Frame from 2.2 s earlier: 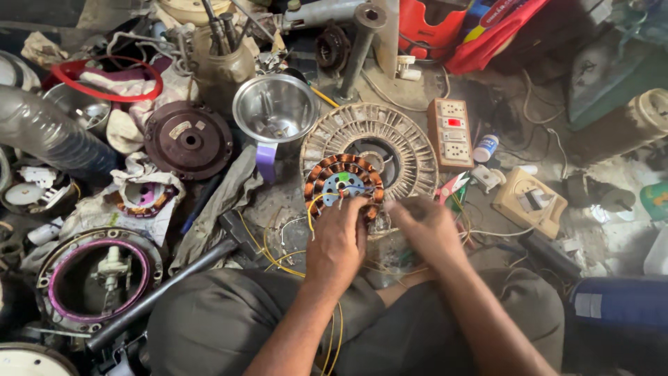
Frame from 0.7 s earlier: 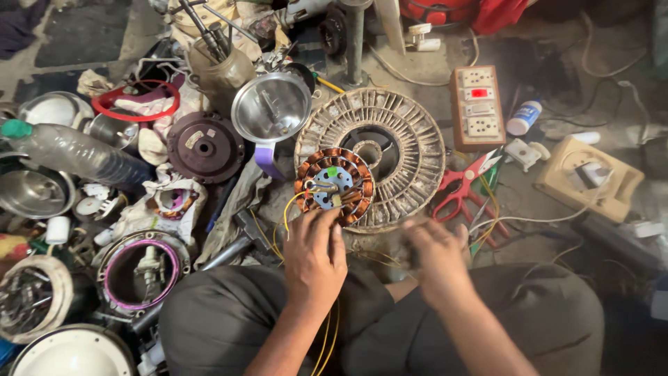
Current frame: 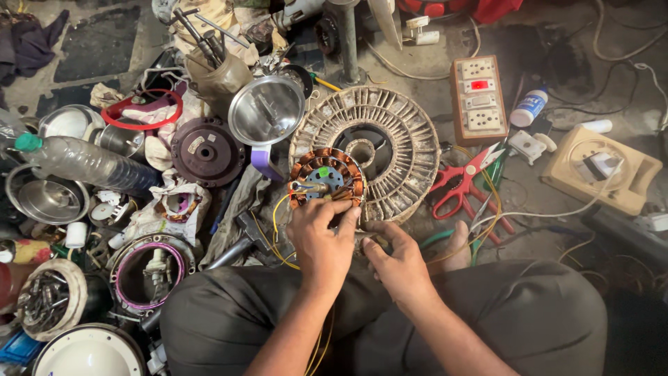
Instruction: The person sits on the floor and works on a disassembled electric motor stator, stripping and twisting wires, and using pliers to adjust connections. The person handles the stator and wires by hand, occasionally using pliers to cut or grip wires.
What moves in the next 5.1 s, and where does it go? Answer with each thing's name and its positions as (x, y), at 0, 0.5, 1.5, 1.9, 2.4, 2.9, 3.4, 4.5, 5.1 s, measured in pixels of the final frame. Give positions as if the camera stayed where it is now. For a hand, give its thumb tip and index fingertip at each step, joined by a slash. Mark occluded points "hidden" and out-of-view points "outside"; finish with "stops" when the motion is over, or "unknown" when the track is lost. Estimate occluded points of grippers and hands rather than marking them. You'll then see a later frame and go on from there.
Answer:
copper-wound motor stator: (327, 185) (326, 185) (313, 201) (319, 218) (308, 213) (304, 229) (300, 237) (320, 282) (309, 285)
small dark sandpaper piece: (378, 242) (383, 238) hidden hidden hidden (367, 245) (363, 245) (386, 240) (386, 256)
left hand: (356, 211)/(349, 206) (342, 202)/(335, 201) (335, 214)/(290, 156) (310, 205)/(291, 166) (276, 197)/(266, 174) (272, 231)/(273, 208) (284, 234)/(273, 206) (313, 265)/(308, 258) (294, 261)/(308, 266)
right hand: (364, 242)/(365, 229) (367, 233)/(372, 210) (357, 225)/(350, 205) (353, 242)/(342, 219) (366, 238)/(355, 207) (353, 251)/(347, 215) (346, 249)/(342, 218) (362, 238)/(362, 243) (374, 230)/(367, 220)

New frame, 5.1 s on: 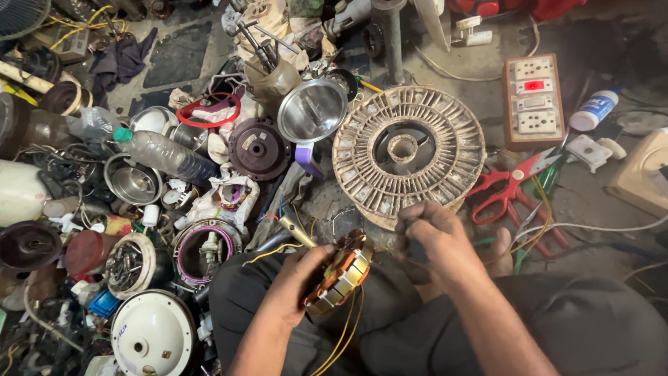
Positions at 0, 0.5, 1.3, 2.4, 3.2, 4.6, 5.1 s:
copper-wound motor stator: (338, 272) (292, 259) (274, 238) stops
small dark sandpaper piece: (415, 250) (415, 290) (333, 233) (380, 218) (323, 229) (332, 225) (334, 228)
left hand: (326, 247)/(339, 254) (299, 264)/(252, 224) (275, 244)/(220, 219) (270, 241)/(215, 218) (261, 232)/(224, 210) (269, 241)/(215, 214) (268, 243)/(214, 214)
right hand: (404, 223)/(399, 214) (412, 267)/(408, 252) (325, 241)/(329, 223) (368, 230)/(374, 211) (315, 240)/(318, 233) (324, 243)/(328, 218) (328, 243)/(334, 220)

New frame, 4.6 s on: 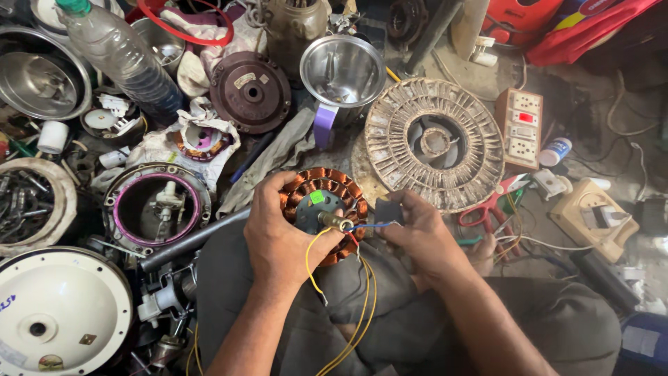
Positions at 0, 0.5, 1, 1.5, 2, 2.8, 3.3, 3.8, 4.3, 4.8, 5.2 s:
copper-wound motor stator: (322, 213) (321, 213) (336, 177) (427, 141) (420, 151) stops
yellow test wires: (367, 308) (367, 308) (367, 308) (367, 308) (367, 308) (367, 308) (391, 240) (361, 212) (364, 196) (368, 187) (372, 183)
left hand: (344, 217)/(292, 174) (341, 220)/(291, 175) (357, 166)/(315, 134) (458, 130)/(433, 96) (451, 143)/(428, 109) (341, 148)/(319, 121) (352, 176)/(348, 177) (319, 153)/(324, 150) (329, 160)/(330, 150) (335, 159)/(335, 146) (338, 158)/(339, 146)
right hand: (379, 228)/(381, 202) (387, 229)/(386, 205) (419, 306)/(429, 269) (396, 292)/(386, 279) (401, 305)/(401, 284) (408, 282)/(412, 257) (379, 296)/(382, 266) (527, 190)/(531, 191) (528, 175)/(532, 165) (500, 163)/(495, 146) (513, 157)/(520, 141)

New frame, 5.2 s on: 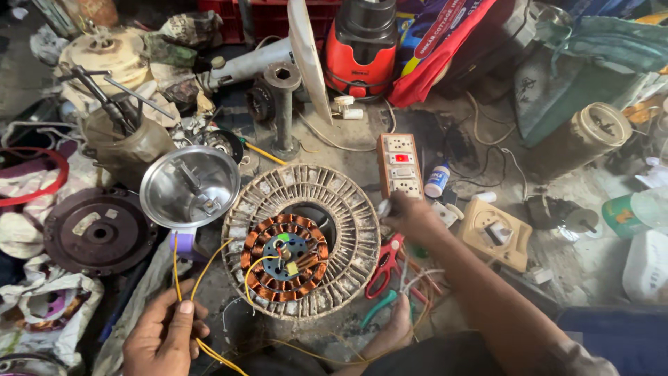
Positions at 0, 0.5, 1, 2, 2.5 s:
yellow test wires: (207, 349) (208, 350) outside outside outside
black electrical plug: (390, 208) (423, 177) (413, 189) stops
left hand: (187, 306)/(190, 287) (185, 303)/(181, 296) (174, 342)/(172, 337) (205, 344)/(196, 331) (213, 332)/(204, 322)
right hand: (389, 219)/(392, 201) (421, 175)/(427, 172) (417, 216)/(422, 210) (360, 336)/(351, 343) (357, 330)/(350, 337)

